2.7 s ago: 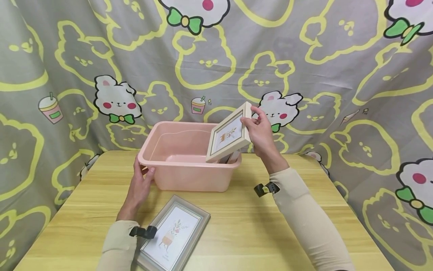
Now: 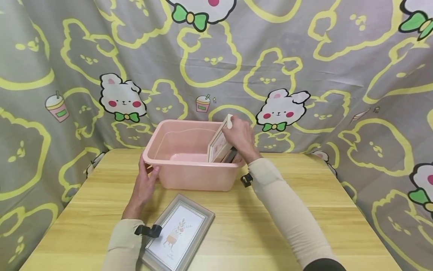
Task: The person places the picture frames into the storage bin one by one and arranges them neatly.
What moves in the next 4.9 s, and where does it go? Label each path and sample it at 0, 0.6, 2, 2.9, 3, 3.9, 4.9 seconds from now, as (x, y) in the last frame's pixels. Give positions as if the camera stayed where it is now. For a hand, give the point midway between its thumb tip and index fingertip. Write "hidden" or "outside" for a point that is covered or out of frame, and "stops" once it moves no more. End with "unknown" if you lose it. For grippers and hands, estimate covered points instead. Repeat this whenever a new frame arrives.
right hand: (229, 122) (226, 127) (220, 130) (217, 144) (216, 147) (213, 166) (195, 202)

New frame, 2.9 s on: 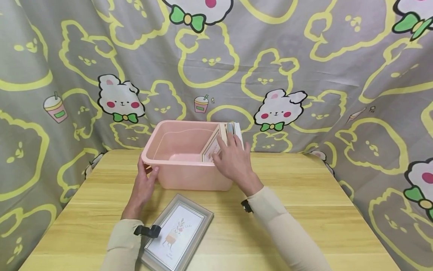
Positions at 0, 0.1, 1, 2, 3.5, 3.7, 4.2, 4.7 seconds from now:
silver-gray picture frame: (175, 234) (175, 234) (175, 234) (175, 234) (175, 234) (177, 233) (182, 234) (184, 235)
right hand: (215, 144) (214, 146) (211, 166) (193, 201) (203, 215) (204, 215) (208, 216) (204, 211)

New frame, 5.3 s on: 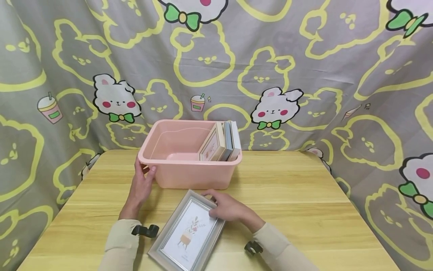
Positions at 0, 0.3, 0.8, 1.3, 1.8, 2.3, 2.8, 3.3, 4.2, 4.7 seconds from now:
silver-gray picture frame: (188, 232) (189, 231) (190, 230) (191, 230) (194, 230) (197, 229) (203, 227) (213, 221) (218, 202) (220, 185)
right hand: (205, 206) (204, 204) (202, 203) (200, 203) (198, 206) (199, 206) (204, 202) (212, 192) (223, 169) (230, 152)

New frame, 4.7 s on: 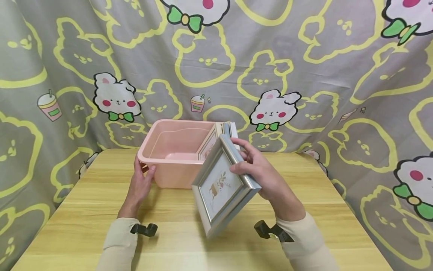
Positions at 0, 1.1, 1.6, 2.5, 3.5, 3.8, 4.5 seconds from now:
silver-gray picture frame: (222, 184) (229, 145) (228, 136) (224, 128) (222, 127) (222, 129) (220, 132)
right hand: (231, 152) (247, 116) (245, 108) (242, 100) (239, 101) (238, 105) (229, 112)

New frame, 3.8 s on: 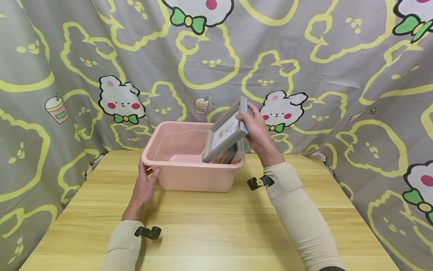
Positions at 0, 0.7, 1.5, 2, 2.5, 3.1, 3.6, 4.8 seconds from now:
silver-gray picture frame: (226, 131) (224, 134) (219, 138) (216, 141) (213, 144) (210, 147) (208, 149) (206, 149)
right hand: (242, 107) (233, 114) (228, 122) (226, 121) (222, 126) (219, 132) (218, 135) (216, 136)

